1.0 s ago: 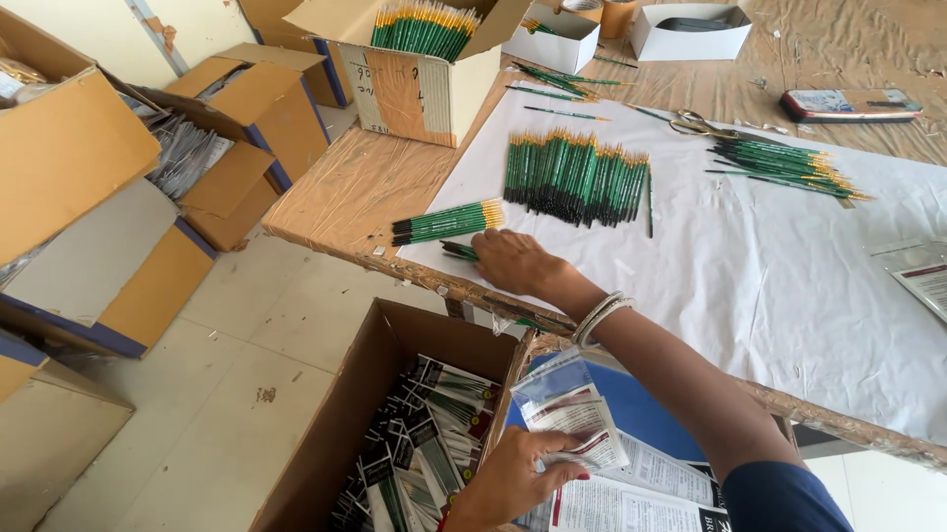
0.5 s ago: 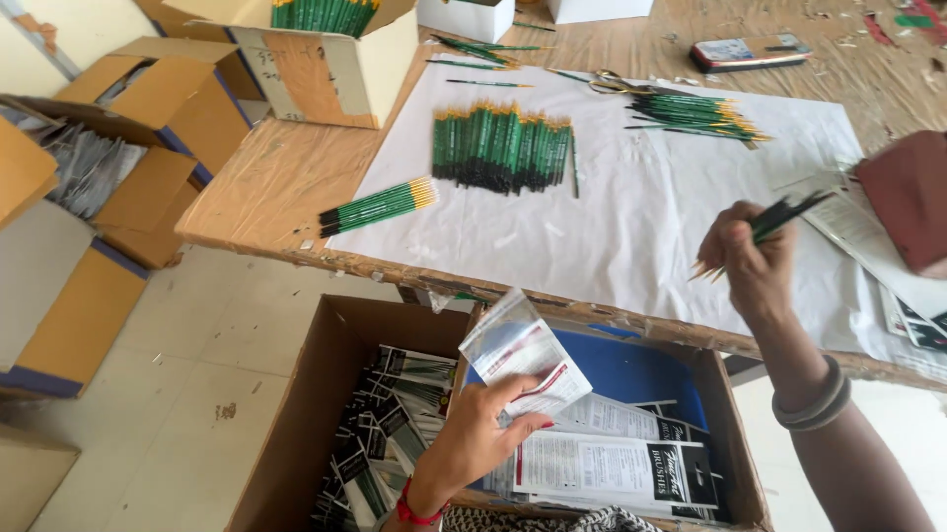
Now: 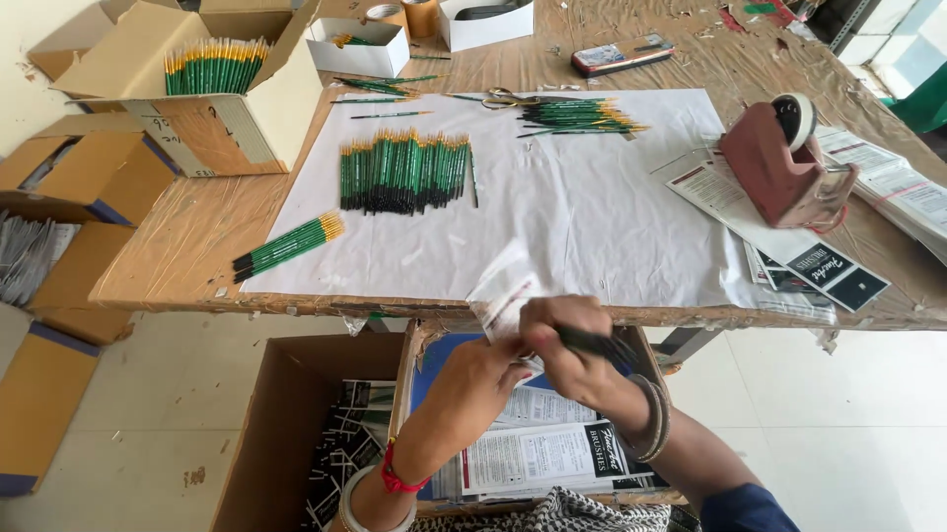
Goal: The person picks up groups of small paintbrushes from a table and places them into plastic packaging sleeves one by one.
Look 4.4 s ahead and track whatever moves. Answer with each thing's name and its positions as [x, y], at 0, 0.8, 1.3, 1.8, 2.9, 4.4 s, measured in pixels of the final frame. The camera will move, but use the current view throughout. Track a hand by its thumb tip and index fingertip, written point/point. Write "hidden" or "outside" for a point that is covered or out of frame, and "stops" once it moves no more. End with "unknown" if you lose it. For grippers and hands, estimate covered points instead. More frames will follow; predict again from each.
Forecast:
bunch of green paintbrushes: [289, 247] [289, 247] [289, 247] [289, 247] [284, 234] [517, 313]
clear plastic sleeve with printed card: [511, 307] [490, 291] [492, 328] [457, 331] [405, 380] [506, 340]
left hand: [531, 370]/[529, 351] [513, 339]/[492, 341] [482, 344]/[467, 327] [473, 356]/[476, 325] [443, 411]/[450, 390] [510, 346]/[498, 336]
right hand: [561, 339]/[556, 348] [534, 386]/[554, 356] [546, 385]/[538, 349] [544, 364]/[533, 349] [284, 256]/[282, 224] [535, 262]/[506, 256]

